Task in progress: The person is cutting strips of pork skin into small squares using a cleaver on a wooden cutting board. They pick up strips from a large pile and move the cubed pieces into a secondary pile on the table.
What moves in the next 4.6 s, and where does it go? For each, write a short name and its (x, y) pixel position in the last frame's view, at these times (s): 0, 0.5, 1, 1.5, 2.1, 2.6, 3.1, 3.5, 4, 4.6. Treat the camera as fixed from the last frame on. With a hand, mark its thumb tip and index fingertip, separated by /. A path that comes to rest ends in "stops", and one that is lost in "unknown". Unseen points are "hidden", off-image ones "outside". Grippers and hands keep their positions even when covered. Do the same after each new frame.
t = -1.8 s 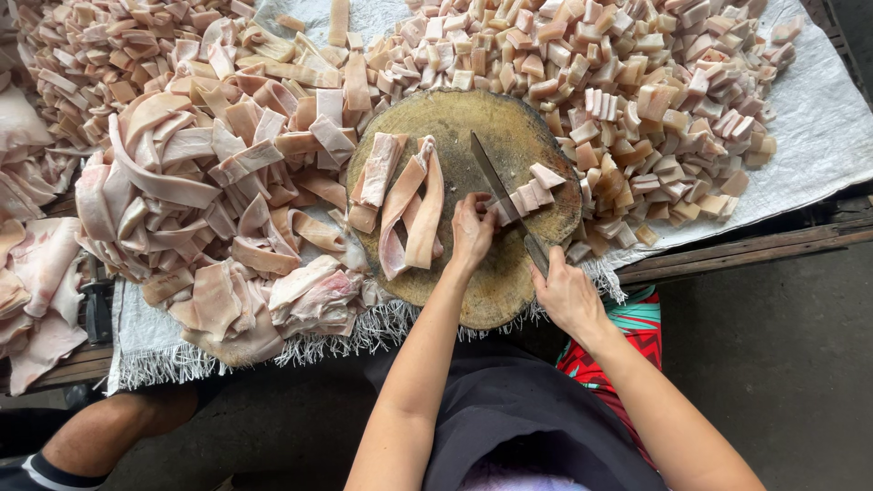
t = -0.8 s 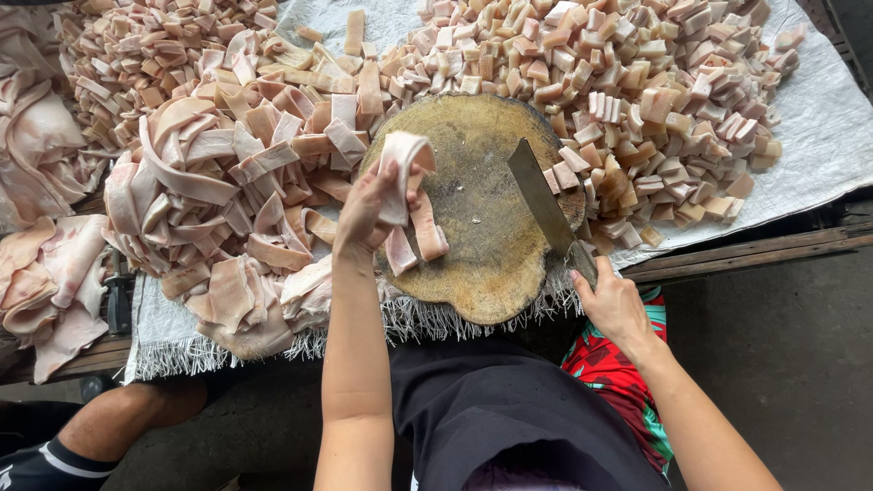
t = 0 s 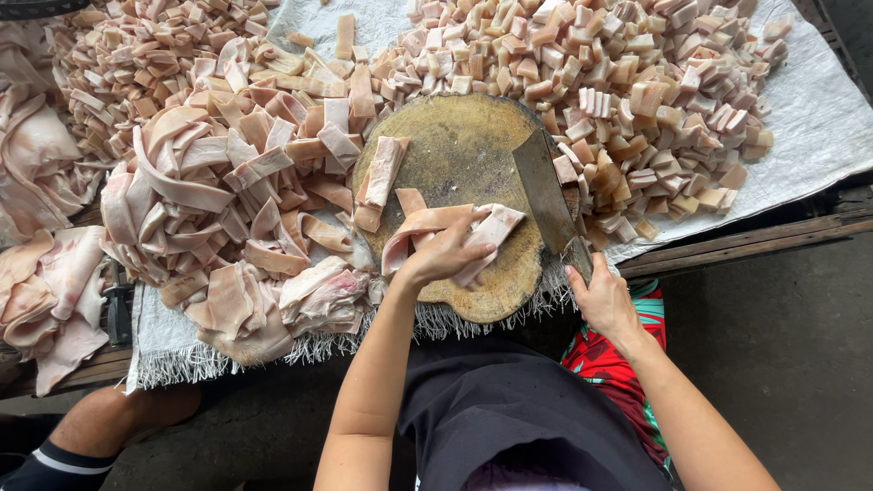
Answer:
steel cleaver: (550, 202) (552, 202) (556, 202) (558, 202) (554, 200) (552, 198) (515, 125) (518, 177) (506, 163) (497, 150)
long pork skin strip: (471, 232) (497, 151) (490, 183) (486, 201) (486, 202) (477, 214) (470, 214) (460, 219) (468, 212) (469, 216)
folded pork skin strip: (406, 237) (373, 242) stops
left hand: (487, 248)/(480, 217) (500, 162)/(487, 126) (462, 201)/(449, 163) (443, 216)/(435, 202) (467, 229)/(436, 213) (442, 237)/(441, 229) (421, 232)/(422, 219) (420, 235)/(423, 220) (426, 233)/(428, 220) (429, 231)/(434, 219)
right hand: (567, 266)/(586, 265) (567, 267)/(586, 264) (570, 266)/(588, 262) (572, 266)/(591, 263) (570, 268)/(590, 262) (569, 266)/(590, 258) (541, 231)/(558, 220) (547, 237)/(564, 232) (533, 231)/(551, 220) (526, 233)/(546, 228)

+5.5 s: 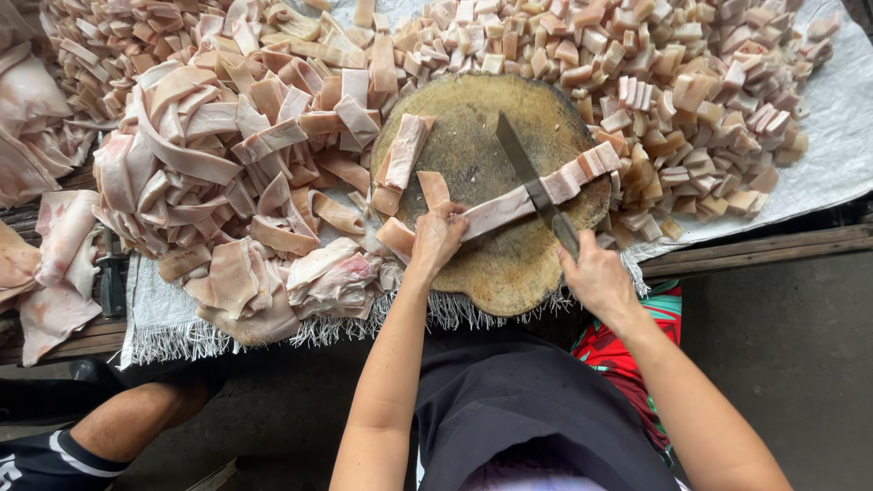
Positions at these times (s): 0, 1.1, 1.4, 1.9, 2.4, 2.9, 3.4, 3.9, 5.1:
steel cleaver: (532, 181) (546, 134) (547, 167) (529, 184) (523, 164) (535, 114) (555, 157) (513, 158) (560, 167)
long pork skin strip: (499, 209) (516, 206) (511, 208) (513, 208) (514, 206) (509, 207) (517, 204) hidden hidden
folded pork skin strip: (396, 237) (396, 237) (396, 237) (396, 237) (396, 237) (396, 237) (396, 237) (476, 217) (512, 211)
left hand: (465, 220)/(464, 210) (489, 212)/(487, 204) (488, 211)/(479, 204) (493, 212)/(485, 205) (498, 206)/(490, 203) (497, 208)/(489, 201) (509, 199)/(503, 195) (455, 216)/(442, 182) (478, 215)/(463, 218)
right hand: (559, 249)/(578, 243) (567, 236)/(585, 234) (576, 238)/(588, 240) (556, 250)/(574, 246) (546, 248)/(566, 244) (562, 237)/(575, 231) (574, 242)/(580, 246) (538, 255)/(550, 258) (583, 240)/(597, 240)

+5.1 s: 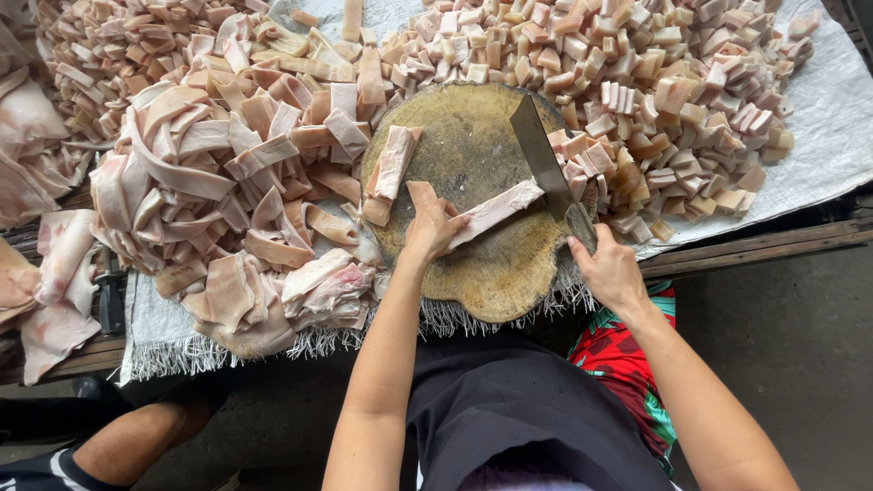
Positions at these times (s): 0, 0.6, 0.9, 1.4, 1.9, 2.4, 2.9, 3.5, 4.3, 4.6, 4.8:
steel cleaver: (547, 168) (526, 173) (549, 106) (536, 156) (515, 184) (548, 165) (518, 195) (509, 199) (512, 193) (520, 131) (496, 173)
folded pork skin strip: (491, 213) (481, 214) (494, 213) (493, 218) (490, 220) (508, 217) (500, 221) (495, 221) (493, 215) (498, 218) (501, 218)
left hand: (469, 219)/(455, 222) (463, 218)/(456, 219) (476, 214)/(469, 214) (483, 216)/(475, 217) (482, 216)/(476, 218) (496, 211)/(481, 208) (476, 221)/(469, 215) (480, 219)/(476, 218) (482, 215)/(475, 211) (484, 211)/(481, 203) (477, 211)/(474, 204)
right hand: (572, 239)/(586, 238) (556, 243)/(573, 246) (573, 223)/(587, 221) (566, 238)/(581, 243) (550, 252)/(567, 253) (574, 239)/(586, 247) (548, 253)/(566, 248) (538, 261)/(558, 258) (546, 266)/(562, 263) (556, 244)/(572, 235) (529, 259)/(549, 249)

